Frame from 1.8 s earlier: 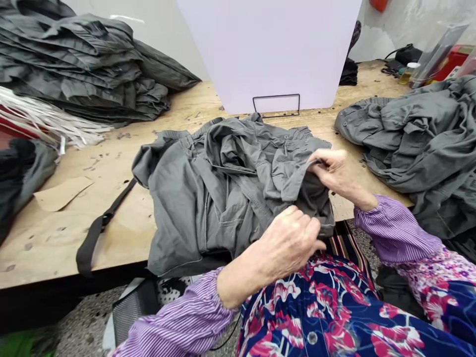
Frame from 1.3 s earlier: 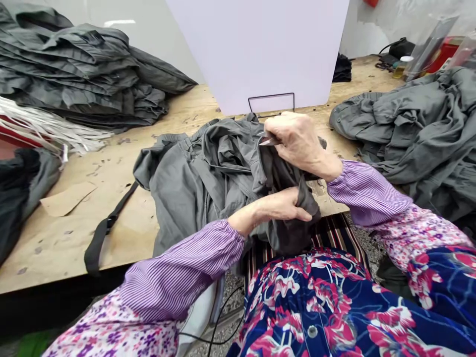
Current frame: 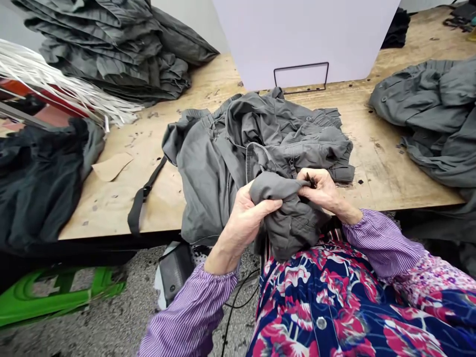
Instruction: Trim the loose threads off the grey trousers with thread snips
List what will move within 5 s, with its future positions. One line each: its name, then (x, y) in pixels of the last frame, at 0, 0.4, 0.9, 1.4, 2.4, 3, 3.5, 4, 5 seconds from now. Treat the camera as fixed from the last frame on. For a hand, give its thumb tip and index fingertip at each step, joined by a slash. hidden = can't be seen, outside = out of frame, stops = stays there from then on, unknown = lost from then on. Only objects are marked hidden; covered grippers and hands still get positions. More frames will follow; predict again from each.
grey trousers: (286, 174) (281, 167) (276, 167) (266, 153) (286, 174) (289, 174) (290, 171) (296, 178) (281, 178)
thread snips: hidden (329, 161) (284, 132) outside (328, 144) (354, 161) (348, 158) (342, 154) hidden
left hand: (288, 203)/(282, 188) (298, 221)/(297, 219) (300, 230)/(293, 224) (249, 73)/(249, 48) (290, 184)/(284, 179) (289, 178)/(286, 168) (295, 177)/(287, 162) (310, 212)/(304, 184) (275, 204)/(267, 188)
right hand: (291, 191)/(303, 194) (303, 191)/(291, 168) (278, 132)/(285, 140) outside/(315, 34) (312, 144)/(316, 158) (333, 157)/(340, 173) (306, 200)/(306, 200) (325, 149)/(325, 157) (286, 153)/(296, 161)

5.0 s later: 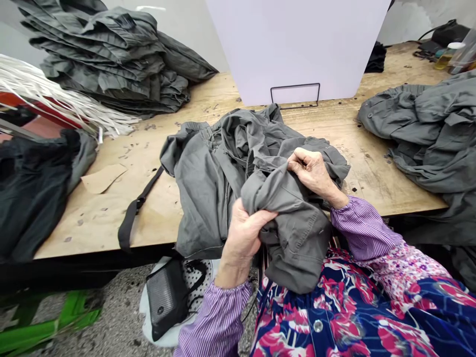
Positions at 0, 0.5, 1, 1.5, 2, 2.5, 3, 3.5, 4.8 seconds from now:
grey trousers: (283, 186) (275, 183) (283, 205) (305, 170) (301, 171) (301, 171) (301, 167) (302, 169) (306, 172)
thread snips: hidden hidden hidden (328, 192) (350, 195) (336, 205) (341, 194) (351, 189) (374, 195)
left hand: (278, 211)/(269, 196) (311, 217)/(302, 206) (286, 236)/(286, 236) (300, 161)/(303, 162) (313, 202)/(313, 204) (314, 196)/(316, 193) (315, 201)/(318, 208) (321, 211)/(327, 211) (334, 221)/(329, 214)
right hand: (287, 163)/(296, 171) (279, 167)/(287, 175) (266, 212)/(285, 207) (321, 193)/(326, 208) (331, 196)/(328, 190) (329, 201)/(331, 207) (326, 196)/(326, 193) (334, 190)/(341, 198) (352, 195)/(357, 206)

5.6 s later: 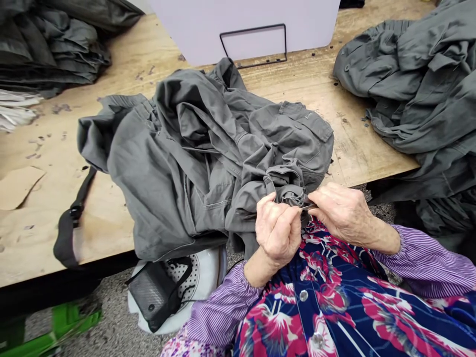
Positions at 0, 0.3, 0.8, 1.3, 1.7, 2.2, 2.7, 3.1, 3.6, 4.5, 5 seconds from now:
grey trousers: (264, 157) (262, 158) (254, 158) (262, 202) (268, 193) (273, 179) (274, 160) (271, 161) (270, 156) (269, 158) (267, 159)
thread snips: (309, 206) (305, 204) (293, 202) (318, 189) (325, 180) (333, 166) (328, 160) (320, 183) (334, 188) (319, 191) (326, 202)
left hand: (296, 212)/(300, 213) (292, 212)/(297, 214) (265, 186)/(271, 164) (285, 170)/(280, 172) (282, 157)/(275, 158) (299, 182)/(281, 177) (294, 182)/(279, 182) (296, 180)/(278, 181) (283, 184)/(281, 186) (284, 213)/(290, 197) (284, 223)/(289, 228)
right hand: (309, 212)/(311, 208) (308, 209)/(307, 208) (289, 200)/(283, 196) (302, 219)/(301, 198) (304, 206)/(293, 180) (305, 183)/(302, 173) (303, 179)/(305, 170) (296, 203)/(295, 193) (305, 195)/(309, 198) (296, 194)/(302, 203) (317, 190)/(314, 194)

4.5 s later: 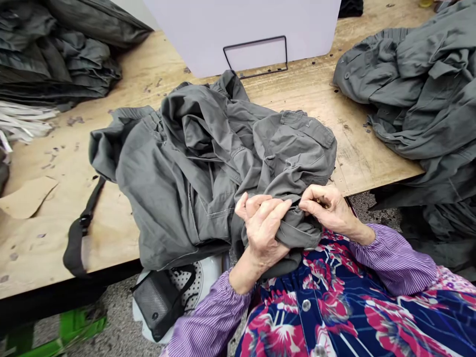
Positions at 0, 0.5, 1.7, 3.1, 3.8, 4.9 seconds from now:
grey trousers: (271, 169) (269, 169) (267, 174) (265, 177) (268, 177) (273, 167)
thread snips: (321, 201) (329, 212) (319, 218) (323, 226) (322, 226) (337, 192)
left hand: (287, 223)/(293, 207) (286, 234)/(292, 238) unknown
right hand: (299, 204)/(305, 212) (319, 200)/(317, 203) (303, 226)/(303, 217) (303, 230)/(308, 235) (304, 228)/(311, 234) (320, 193)/(324, 201)

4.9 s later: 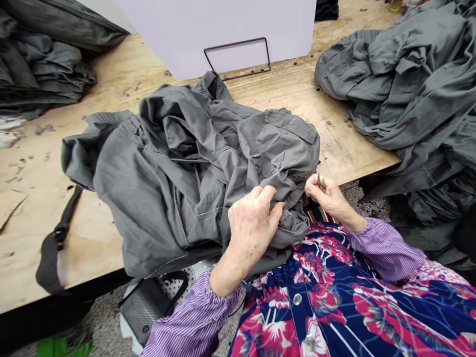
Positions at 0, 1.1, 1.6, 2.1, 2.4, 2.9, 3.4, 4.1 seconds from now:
grey trousers: (257, 164) (247, 157) (249, 157) (242, 159) stops
thread snips: (321, 183) (309, 215) (309, 196) (314, 187) (306, 188) (300, 191) (299, 191) (302, 199)
left hand: (280, 203)/(275, 200) (291, 199)/(286, 189) (290, 192)/(290, 205) (282, 192)/(282, 198) (276, 192)/(280, 200) (276, 194)/(280, 206) (276, 195)/(279, 207) (274, 198)/(276, 204)
right hand: (305, 186)/(309, 193) (297, 200)/(290, 198) (296, 192)/(301, 201) (313, 196)/(308, 181) (305, 197)/(298, 188) (300, 197)/(293, 191) (299, 198)/(294, 193) (301, 205)/(307, 210)

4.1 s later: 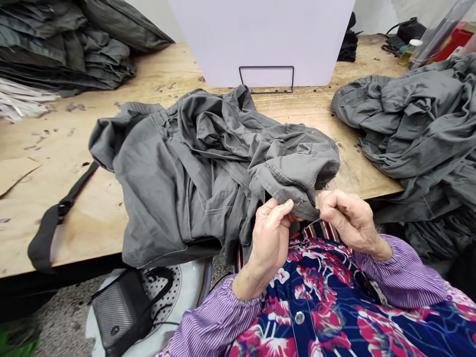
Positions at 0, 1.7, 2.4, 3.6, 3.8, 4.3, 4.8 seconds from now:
grey trousers: (274, 164) (271, 169) (277, 162) (282, 185) (274, 182) (287, 185) (293, 187)
thread snips: (321, 205) (338, 144) (371, 162) (338, 206) (360, 201) (345, 213) (347, 165)
left hand: (295, 201)/(295, 207) (254, 177)/(249, 179) (256, 196)/(240, 189) (235, 146)/(235, 150) (201, 156)/(196, 157) (288, 167)/(283, 167) (318, 165)/(316, 171)
right hand: (321, 210)/(325, 216) (326, 139)/(329, 142) (350, 167)/(348, 164) (340, 207)/(335, 200) (354, 200)/(353, 200) (345, 213)/(342, 213) (347, 167)/(344, 162)

